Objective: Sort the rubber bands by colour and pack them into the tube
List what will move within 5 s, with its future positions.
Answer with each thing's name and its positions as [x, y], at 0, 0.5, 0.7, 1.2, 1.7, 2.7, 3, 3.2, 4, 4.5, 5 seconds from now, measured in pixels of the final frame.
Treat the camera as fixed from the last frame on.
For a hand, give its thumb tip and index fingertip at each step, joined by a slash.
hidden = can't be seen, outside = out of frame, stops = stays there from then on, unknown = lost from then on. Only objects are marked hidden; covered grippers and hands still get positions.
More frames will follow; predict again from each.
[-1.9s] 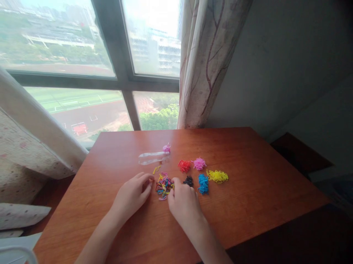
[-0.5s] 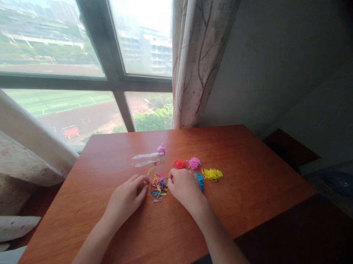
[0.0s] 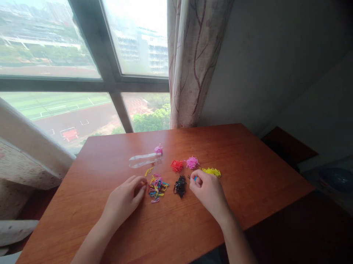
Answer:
black rubber band: [189, 177] [183, 183] [181, 182] [179, 185] hidden hidden hidden hidden hidden hidden hidden
left hand: [145, 186]/[147, 186] [145, 187]/[147, 186] [145, 187]/[147, 186] [145, 187]/[147, 186] [144, 193]/[147, 195] [145, 195]/[148, 197] [146, 194]/[150, 193] [149, 198]/[153, 194] [151, 197]/[154, 198] [151, 195]/[151, 200] [149, 195]/[149, 200]
right hand: [194, 181]/[193, 185] [189, 185]/[187, 189] [186, 183]/[184, 187] [183, 187]/[180, 192] [167, 200]/[164, 200] [159, 202]/[158, 205] [162, 198]/[160, 201] [162, 197]/[159, 200] [160, 197]/[156, 202] [162, 197]/[160, 203] [165, 200]/[163, 205]

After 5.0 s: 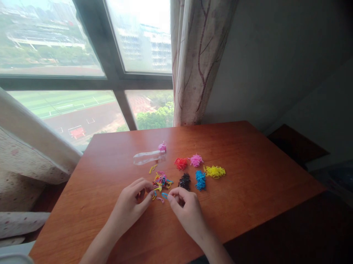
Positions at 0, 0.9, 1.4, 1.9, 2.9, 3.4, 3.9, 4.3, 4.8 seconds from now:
blue rubber band: [164, 195] [205, 183] [203, 182] hidden hidden hidden hidden hidden hidden
yellow rubber band: [157, 189] [158, 190] [158, 189] [161, 191] [222, 173] [221, 172] hidden hidden hidden
right hand: [169, 196]/[168, 202] [210, 185]/[207, 184] [207, 185]/[204, 183] [185, 195]/[181, 191] [226, 173]/[225, 174] [224, 175]/[222, 174] [181, 196]/[176, 198] [167, 205]/[165, 207] [168, 196]/[165, 201]

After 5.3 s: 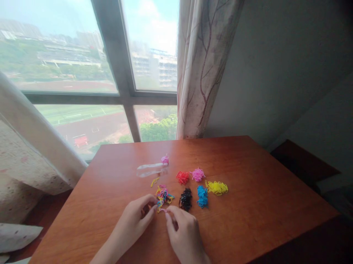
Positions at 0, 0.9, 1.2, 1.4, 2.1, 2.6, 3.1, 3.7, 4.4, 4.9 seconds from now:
pink rubber band: [163, 210] [197, 189] [203, 175] [199, 171] hidden hidden hidden hidden hidden hidden
blue rubber band: [158, 205] [157, 203] [158, 205] [157, 204] [159, 209] [167, 216] [168, 217] [180, 207] [205, 192] [205, 192]
left hand: [157, 207]/[158, 211] [152, 208]/[154, 210] [153, 207]/[155, 210] [153, 208]/[155, 211] [153, 210]/[158, 212] [160, 218]/[164, 224] [161, 219]/[164, 225] [163, 216]/[166, 221] [163, 208]/[164, 212] [161, 206]/[162, 208]
right hand: [170, 215]/[164, 214] [201, 192]/[199, 196] [208, 177]/[206, 178] [204, 173]/[203, 174] [182, 205]/[178, 205] [174, 217]/[169, 219] [175, 220]/[170, 223] [186, 210]/[184, 214] [209, 193]/[208, 196] [210, 193]/[208, 196]

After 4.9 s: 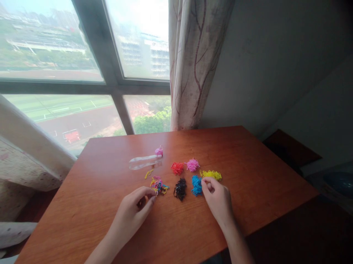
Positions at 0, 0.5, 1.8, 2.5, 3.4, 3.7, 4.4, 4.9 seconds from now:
pink rubber band: hidden hidden hidden hidden [155, 197] [195, 173] hidden hidden
left hand: [154, 197]/[156, 199] [147, 194]/[150, 191] [149, 195]/[152, 195] [149, 197]/[151, 199] [152, 198]/[154, 200] [192, 181]/[194, 183] [185, 174]/[187, 175] [148, 194]/[151, 193]
right hand: [204, 182]/[201, 185] [175, 204]/[170, 207] [168, 214]/[164, 219] [168, 214]/[165, 218] [168, 215]/[164, 218] [169, 214]/[166, 220] [169, 212]/[165, 218] [170, 202]/[166, 204]

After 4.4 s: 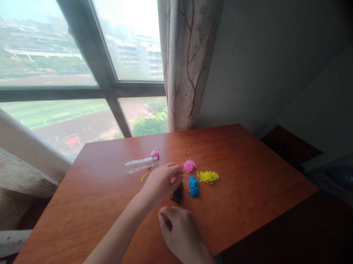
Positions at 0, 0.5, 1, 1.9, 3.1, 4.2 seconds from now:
black rubber band: hidden [162, 198] [160, 198] [181, 197] hidden hidden
yellow rubber band: hidden [151, 200] [151, 200] [151, 200] [152, 203] [214, 178]
left hand: [181, 176]/[183, 177] [143, 198]/[147, 197] [141, 200]/[145, 199] [142, 200]/[144, 202] stops
right hand: [165, 216]/[161, 222] [166, 205]/[162, 207] [164, 201]/[163, 202] [188, 197]/[184, 202] [158, 209]/[154, 209] [217, 178]/[216, 180]

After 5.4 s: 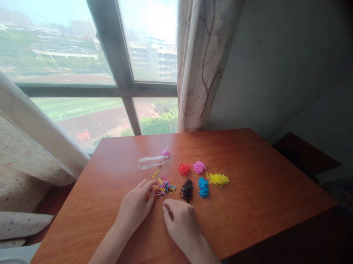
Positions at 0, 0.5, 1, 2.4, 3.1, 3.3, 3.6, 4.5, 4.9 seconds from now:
red rubber band: [158, 188] [159, 188] [176, 173] hidden hidden hidden hidden hidden hidden
yellow rubber band: [156, 173] [156, 173] hidden [156, 172] [157, 176] [157, 181] [155, 185] stops
left hand: [155, 190]/[159, 186] [157, 189]/[159, 190] [172, 174]/[174, 176] [153, 176]/[153, 176] [151, 179]/[151, 181] [152, 183]/[152, 185] [150, 187]/[150, 189] [149, 190]/[151, 194] [151, 190]/[152, 192]
right hand: [168, 208]/[165, 213] [168, 208]/[164, 212] [168, 209]/[165, 216] [168, 210]/[163, 215] [168, 210]/[165, 215] [168, 210]/[164, 215] [169, 209]/[165, 214] [161, 198]/[157, 200] [163, 197]/[160, 199]

